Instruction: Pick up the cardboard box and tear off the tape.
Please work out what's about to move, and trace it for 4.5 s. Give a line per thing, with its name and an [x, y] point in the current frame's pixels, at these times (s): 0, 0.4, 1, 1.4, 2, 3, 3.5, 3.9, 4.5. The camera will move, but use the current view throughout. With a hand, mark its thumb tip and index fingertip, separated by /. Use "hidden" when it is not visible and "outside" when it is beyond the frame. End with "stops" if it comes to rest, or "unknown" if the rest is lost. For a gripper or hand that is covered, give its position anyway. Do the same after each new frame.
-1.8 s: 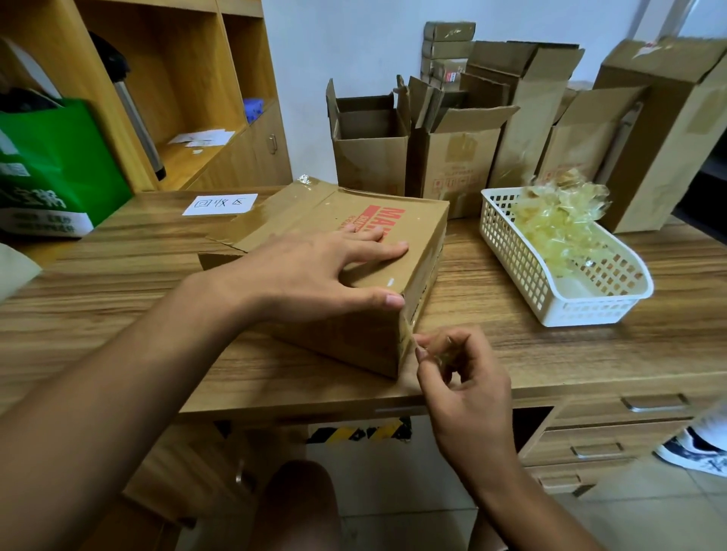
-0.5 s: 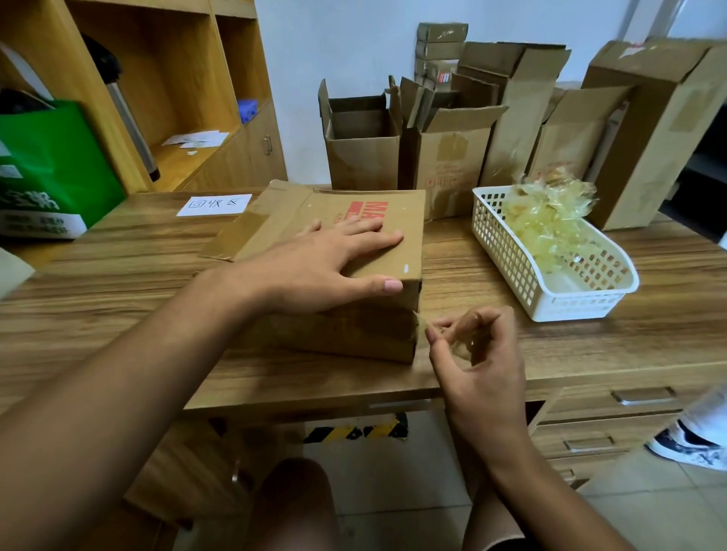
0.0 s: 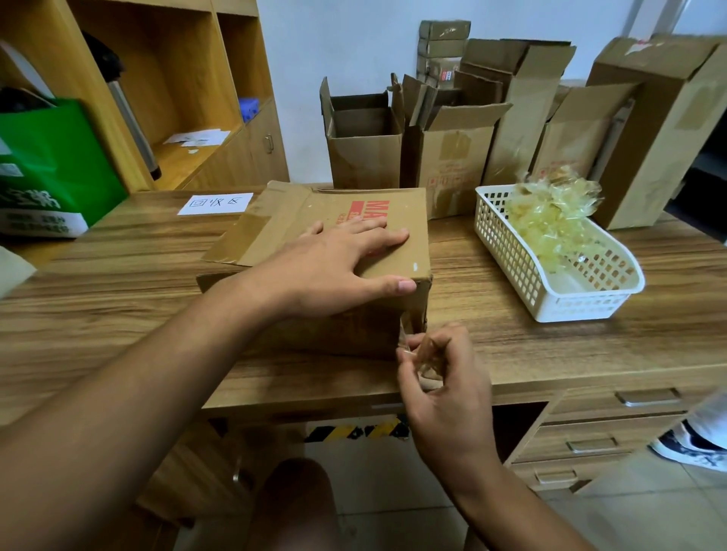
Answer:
crumpled strip of clear tape: [417, 348] [396, 348] [399, 346] [409, 345] [391, 351] [328, 354] [381, 329] [359, 354] [391, 312]
left hand: [413, 278]/[409, 226] [415, 279]/[411, 226] [411, 278]/[412, 224] [392, 277]/[410, 229] [395, 271]/[409, 227] [397, 272]/[410, 227] [358, 282]/[379, 227] [368, 277]/[384, 228] [372, 281]/[390, 227]
right hand: [401, 352]/[418, 357] [381, 357]/[391, 359] [386, 354]/[392, 342] [381, 349]/[398, 324] [374, 350]/[377, 347] [322, 363]/[316, 361] [359, 335]/[367, 309] [340, 360]/[341, 357] [412, 320]/[387, 285]

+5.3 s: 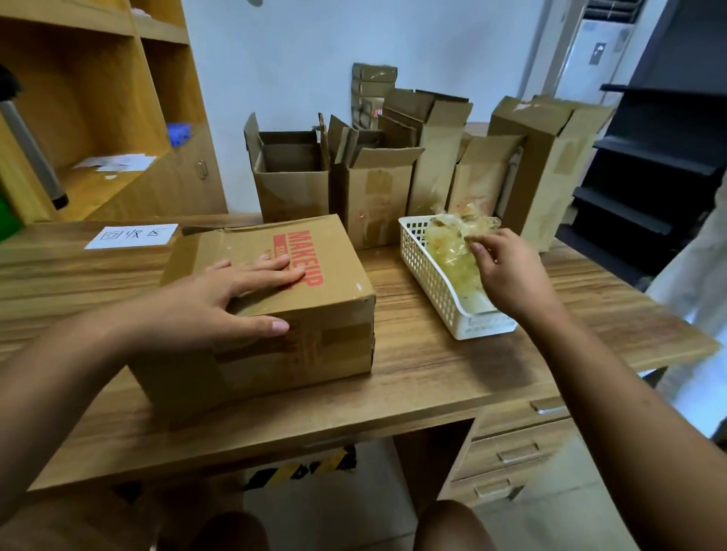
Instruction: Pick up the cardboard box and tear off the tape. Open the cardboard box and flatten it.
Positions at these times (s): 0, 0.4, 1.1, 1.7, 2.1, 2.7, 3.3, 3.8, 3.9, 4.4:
cardboard box with red MAKEUP print: [264, 310] hidden hidden [242, 319] [251, 324] [246, 326] [268, 311] [258, 325] [252, 325] [241, 327]
crumpled strip of clear tape: [467, 233] [473, 256] [474, 246] [479, 243] [486, 246] [483, 239] stops
right hand: [472, 243]/[467, 238] [469, 261]/[472, 268] [466, 260]/[493, 241] [470, 260]/[469, 240] [489, 273]/[491, 248] [492, 248]/[510, 222] [372, 295]/[362, 265] [376, 349]/[360, 316] [375, 360]/[356, 327] [366, 359]/[343, 344]

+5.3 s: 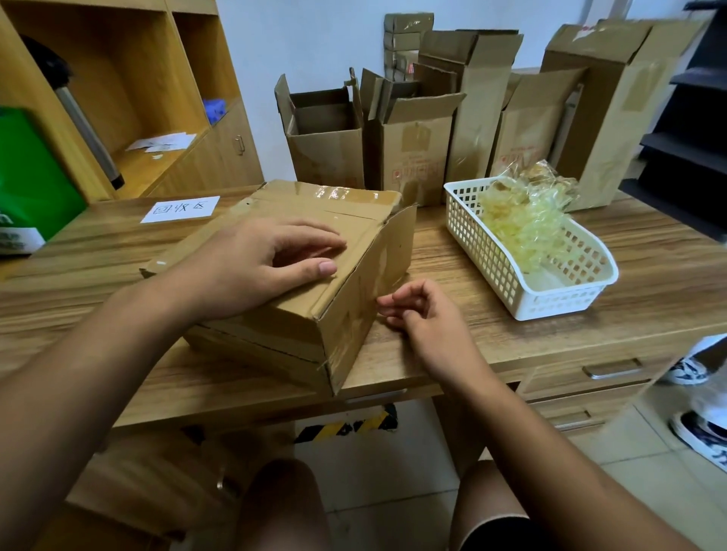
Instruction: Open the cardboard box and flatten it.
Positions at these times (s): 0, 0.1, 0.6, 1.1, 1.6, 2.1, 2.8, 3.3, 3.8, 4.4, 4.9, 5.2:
left hand: [335, 262]/[351, 238] [339, 267]/[353, 244] [325, 255]/[337, 248] [323, 254]/[338, 248] [322, 253]/[337, 249] stops
right hand: [408, 315]/[395, 299] [409, 316]/[397, 298] [406, 316]/[394, 296] [405, 315]/[388, 300] [401, 310]/[386, 292] [405, 306]/[390, 291] [393, 312]/[381, 298] [383, 303]/[380, 286] [371, 297]/[375, 285] [368, 299]/[371, 286] [373, 303]/[379, 285] [371, 297]/[372, 292]

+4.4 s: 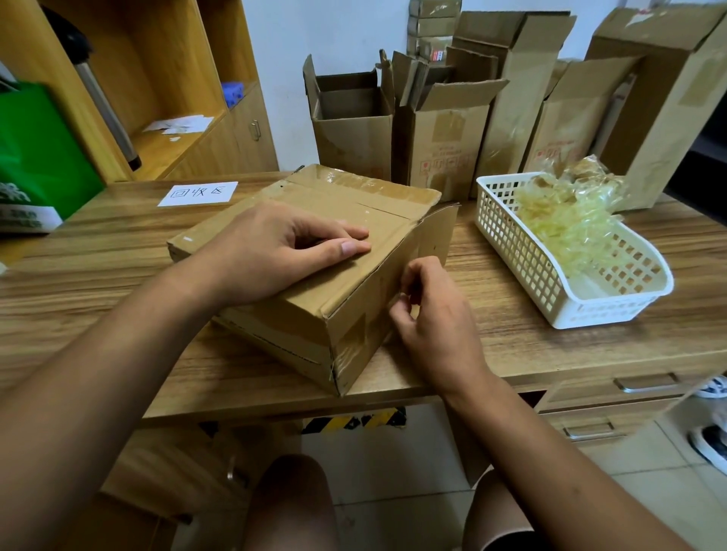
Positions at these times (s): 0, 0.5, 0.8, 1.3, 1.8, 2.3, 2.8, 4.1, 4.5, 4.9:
cardboard box with red MAKEUP print: [320, 270] [320, 271] [320, 271] [321, 271] [320, 271] [307, 266] [291, 265] [292, 263] [296, 264] [301, 262]
narrow strip of clear tape: [399, 298] [402, 295] [401, 296] [395, 328] [389, 324] [408, 346] [391, 350] [356, 353] [394, 335] [379, 345]
left hand: [357, 242]/[369, 241] [356, 244]/[370, 241] [356, 244]/[369, 241] [358, 245]/[369, 242] [360, 240]/[371, 234] [363, 224]/[364, 219] [353, 206]/[347, 207] [390, 278]/[385, 207] [344, 299]/[356, 212] [348, 286]/[352, 210]
right hand: [396, 298]/[402, 285] [402, 302]/[410, 284] [400, 296]/[402, 291] [397, 339]/[401, 318] [393, 326]/[388, 329] [411, 354]/[420, 358] [415, 362]/[426, 370] [350, 377]/[358, 372] [390, 338]/[421, 335] [379, 356]/[388, 358]

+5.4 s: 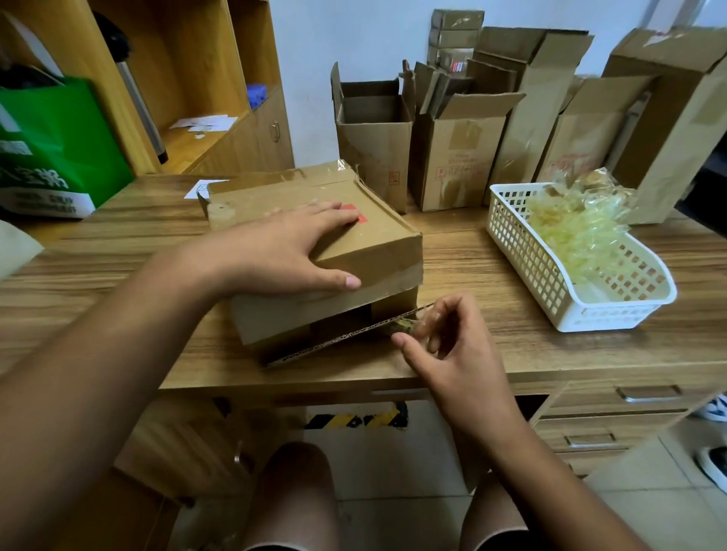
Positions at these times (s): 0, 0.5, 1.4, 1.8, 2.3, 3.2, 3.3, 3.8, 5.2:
narrow strip of clear tape: [409, 325] [415, 311] [421, 302] [418, 321] [390, 322] [346, 380] [386, 356] [424, 315] [593, 190]
left hand: [361, 279]/[366, 205] [354, 274]/[359, 207] [376, 250]/[369, 217] [310, 347]/[358, 230] [352, 317]/[373, 217] [379, 292]/[381, 214] [386, 292]/[379, 213] [343, 322]/[369, 214] [337, 327]/[362, 227]
right hand: [394, 336]/[425, 322] [406, 320]/[428, 316] [407, 319]/[431, 295] [414, 322]/[449, 308] [381, 317]/[390, 334] [309, 390]/[321, 391] [355, 367]/[364, 364] [444, 301]/[445, 305] [592, 193]/[588, 196]

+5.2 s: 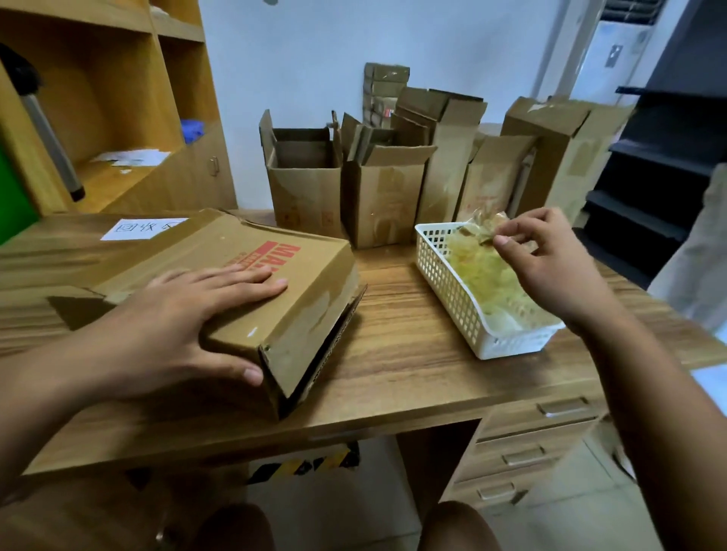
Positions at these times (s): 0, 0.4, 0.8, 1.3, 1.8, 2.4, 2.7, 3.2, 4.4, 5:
cardboard box with red MAKEUP print: [224, 301] [223, 300] [218, 300] [219, 299] [220, 299] [221, 298] [220, 298] [220, 299] [237, 299] [252, 286]
narrow strip of clear tape: [491, 234] [493, 248] [500, 244] [493, 245] [504, 233] [500, 244] [495, 266] hidden hidden hidden
white plastic basket: [488, 292] [488, 292] [488, 292] [488, 292] [488, 292] [488, 292] [489, 284] [488, 284] [465, 296] [465, 296]
left hand: [258, 380]/[285, 274] [256, 373]/[278, 273] [254, 372]/[273, 275] [250, 373]/[270, 274] [249, 374]/[269, 275] [248, 372]/[269, 274] [246, 372]/[268, 276] [253, 372]/[274, 274] [193, 370]/[237, 299] [166, 355]/[202, 297]
right hand: [491, 237]/[488, 239] [495, 248]/[486, 256] [501, 249]/[507, 248] [485, 253]/[489, 253] [508, 237]/[516, 225] [505, 247]/[496, 242] [500, 278]/[489, 263] [487, 322]/[533, 284] [410, 320]/[407, 280] [345, 333]/[324, 260]

